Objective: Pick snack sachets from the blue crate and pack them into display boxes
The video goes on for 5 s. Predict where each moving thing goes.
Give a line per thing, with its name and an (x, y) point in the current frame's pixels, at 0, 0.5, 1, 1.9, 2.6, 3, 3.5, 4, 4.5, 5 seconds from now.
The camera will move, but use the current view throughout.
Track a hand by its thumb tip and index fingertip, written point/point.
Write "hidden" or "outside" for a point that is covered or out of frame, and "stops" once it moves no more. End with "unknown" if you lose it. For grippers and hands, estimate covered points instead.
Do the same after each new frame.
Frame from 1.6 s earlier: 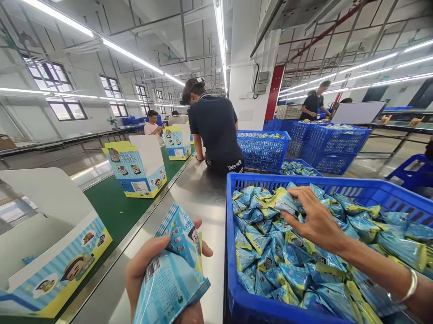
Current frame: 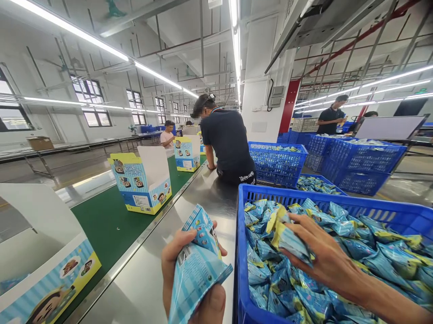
bunch of blue snack sachets: (196, 265) (194, 199) hidden hidden hidden hidden hidden hidden hidden hidden
blue and yellow snack sachet: (290, 238) (284, 255) (287, 264) hidden hidden (312, 260) (247, 227) (218, 220) (217, 218) (220, 217)
blue and yellow snack sachet: hidden hidden hidden (224, 264) (279, 280) (290, 273) (229, 245) (200, 252) (201, 249) (203, 246)
blue and yellow snack sachet: hidden hidden hidden hidden hidden hidden hidden hidden (300, 263) (286, 228)
left hand: (204, 261)/(193, 232) (200, 194)/(195, 190) (170, 167)/(163, 161) (229, 258)/(215, 247) (288, 282)/(271, 250) (291, 276)/(272, 231) (233, 241)/(229, 223) (207, 240)/(198, 221) (205, 242)/(197, 222) (209, 239)/(202, 221)
right hand: (284, 244)/(281, 229) (283, 258)/(272, 242) (286, 270)/(274, 249) unknown

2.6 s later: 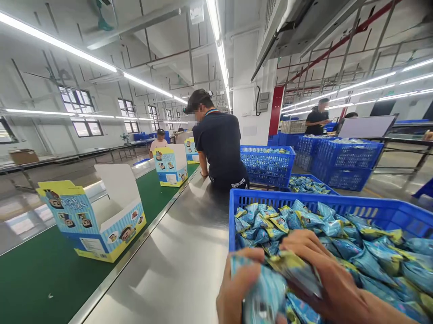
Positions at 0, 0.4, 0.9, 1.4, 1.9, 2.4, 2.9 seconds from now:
blue and yellow snack sachet: hidden (297, 266) (231, 236) (199, 233) (199, 230) stops
blue and yellow snack sachet: (260, 293) (272, 285) (212, 258) (178, 269) (180, 266) (183, 262) (183, 267)
blue and yellow snack sachet: hidden hidden hidden hidden (291, 267) (274, 232) (287, 218)
left hand: (270, 294)/(253, 261) (272, 288)/(255, 240) (216, 253)/(213, 234) (187, 256)/(178, 235) (185, 258)/(177, 236) (190, 254)/(183, 234) (191, 262)/(183, 239)

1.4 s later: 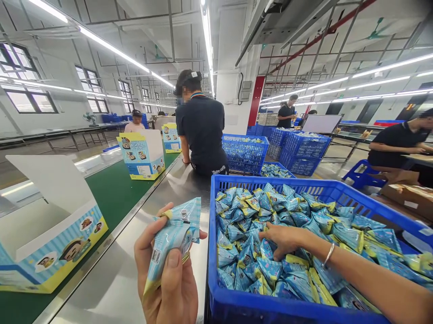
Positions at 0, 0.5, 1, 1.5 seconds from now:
blue and yellow snack sachet: hidden (262, 237) (251, 211) (263, 198)
right hand: (271, 258)/(263, 243) (257, 245)/(258, 236) (251, 214)/(249, 208) (266, 201)/(266, 193)

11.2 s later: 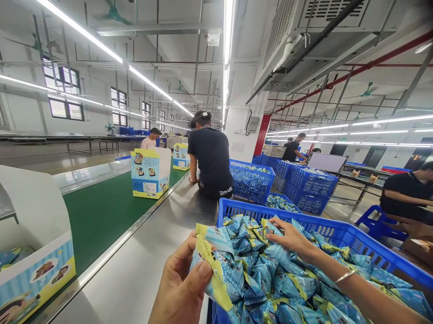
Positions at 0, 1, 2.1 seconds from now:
bunch of blue snack sachets: (215, 261) (198, 249) (180, 285)
blue and yellow snack sachet: (273, 229) (263, 313) (254, 320)
left hand: (211, 254)/(210, 241) (190, 245)/(191, 242) (149, 316)/(153, 286)
right hand: (262, 233)/(263, 229) outside/(246, 321) outside

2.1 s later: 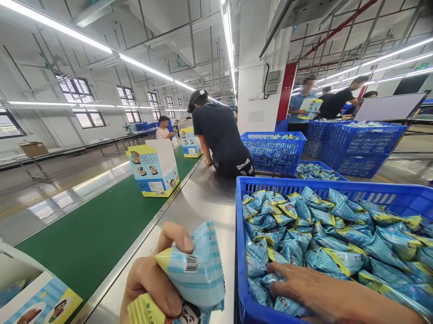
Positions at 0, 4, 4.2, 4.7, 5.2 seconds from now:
bunch of blue snack sachets: hidden (261, 251) (273, 240) (276, 253) (294, 271)
left hand: (151, 312)/(167, 273) (269, 268)/(249, 232) (271, 268)/(253, 229) (282, 269)/(274, 239) (302, 273)/(295, 258)

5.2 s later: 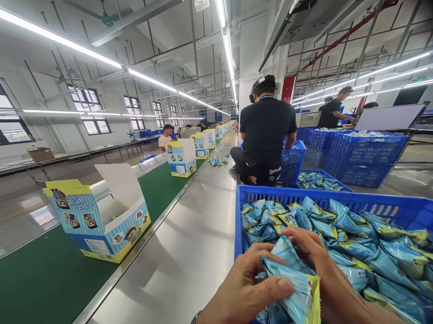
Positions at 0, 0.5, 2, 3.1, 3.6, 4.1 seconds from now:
bunch of blue snack sachets: (292, 286) (202, 243) (193, 241) (194, 240) (194, 238) (191, 237)
blue and yellow snack sachet: hidden hidden (275, 248) (285, 245) (289, 246) (291, 241)
left hand: (297, 287)/(293, 272) (187, 244)/(194, 230) (178, 242)/(187, 226) stops
right hand: (282, 264)/(286, 231) (277, 256)/(266, 227) (279, 247)/(276, 237) (277, 243)/(277, 248) (282, 234)/(282, 251) (283, 230)/(277, 238)

